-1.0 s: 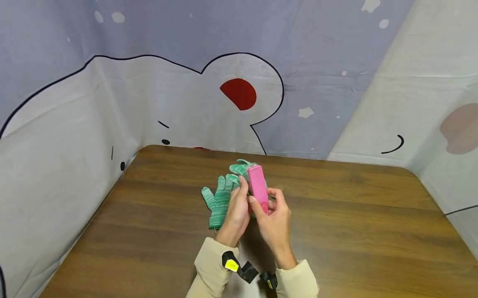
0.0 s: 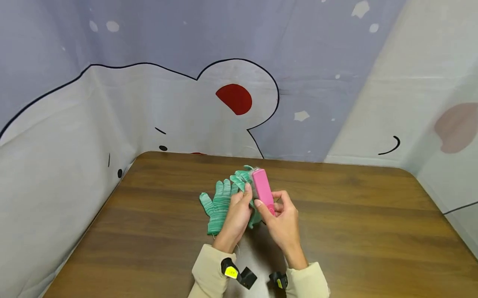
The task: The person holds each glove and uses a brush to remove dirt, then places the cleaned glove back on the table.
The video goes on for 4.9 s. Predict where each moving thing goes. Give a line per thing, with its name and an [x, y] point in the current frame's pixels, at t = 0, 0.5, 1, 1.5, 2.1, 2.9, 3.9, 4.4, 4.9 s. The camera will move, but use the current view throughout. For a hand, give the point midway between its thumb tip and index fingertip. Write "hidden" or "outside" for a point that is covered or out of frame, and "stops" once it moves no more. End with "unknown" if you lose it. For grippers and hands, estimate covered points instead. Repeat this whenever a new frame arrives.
green knit glove: [248, 182] [247, 191] [246, 186] [246, 181] [241, 181] [244, 194] [249, 191] stops
left hand: [255, 186] [249, 182] [246, 189] [248, 190] [245, 186] [243, 184] [245, 191] [251, 187] [246, 185]

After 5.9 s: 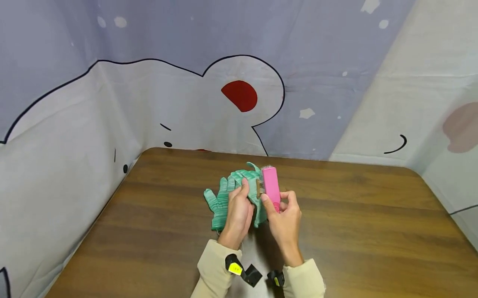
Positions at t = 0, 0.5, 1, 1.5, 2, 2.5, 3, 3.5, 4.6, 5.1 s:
pink brush with white bristles: [273, 196] [263, 196] [270, 197] [276, 195] [270, 197] [273, 197] [275, 195] [269, 198] stops
green knit glove: [253, 190] [246, 181] [252, 191] [252, 191] [253, 191] [254, 191] [252, 196] stops
left hand: [252, 179] [254, 182] [252, 182] [249, 185] [254, 180] [253, 180] [246, 181] [249, 187] [244, 189] [249, 182]

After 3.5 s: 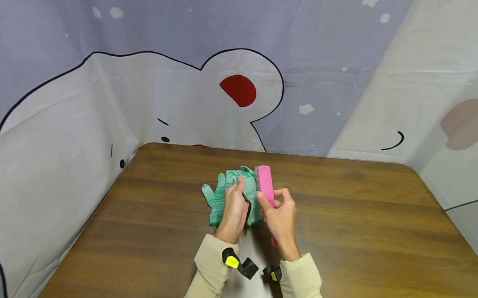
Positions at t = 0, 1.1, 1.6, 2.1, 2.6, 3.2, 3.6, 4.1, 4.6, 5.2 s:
pink brush with white bristles: [267, 194] [267, 191] [269, 193] [275, 194] [279, 195] [281, 189] [270, 189] [274, 192] [275, 193] [281, 190]
green knit glove: [250, 191] [249, 192] [251, 193] [253, 193] [253, 192] [254, 192] [253, 188] [257, 186] [260, 190] [255, 186]
left hand: [247, 182] [242, 184] [247, 177] [247, 181] [244, 179] [246, 174] [248, 175] [257, 177] [260, 181] [252, 177]
right hand: [263, 194] [263, 191] [265, 192] [270, 192] [274, 193] [277, 187] [266, 190] [273, 190] [273, 188] [280, 187]

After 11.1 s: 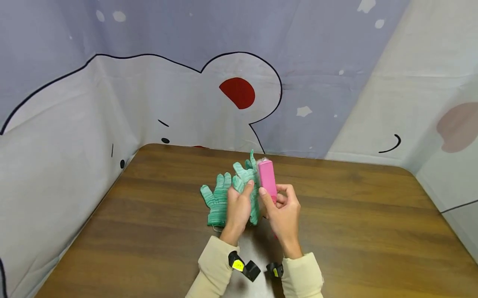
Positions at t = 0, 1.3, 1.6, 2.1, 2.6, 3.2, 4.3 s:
pink brush with white bristles: [269, 189] [272, 191] [277, 191] [268, 191] [280, 187] [280, 192] [283, 195]
left hand: [253, 178] [244, 177] stops
right hand: [268, 188] [269, 189] [273, 190] [265, 189] [276, 186] [277, 190] [279, 193]

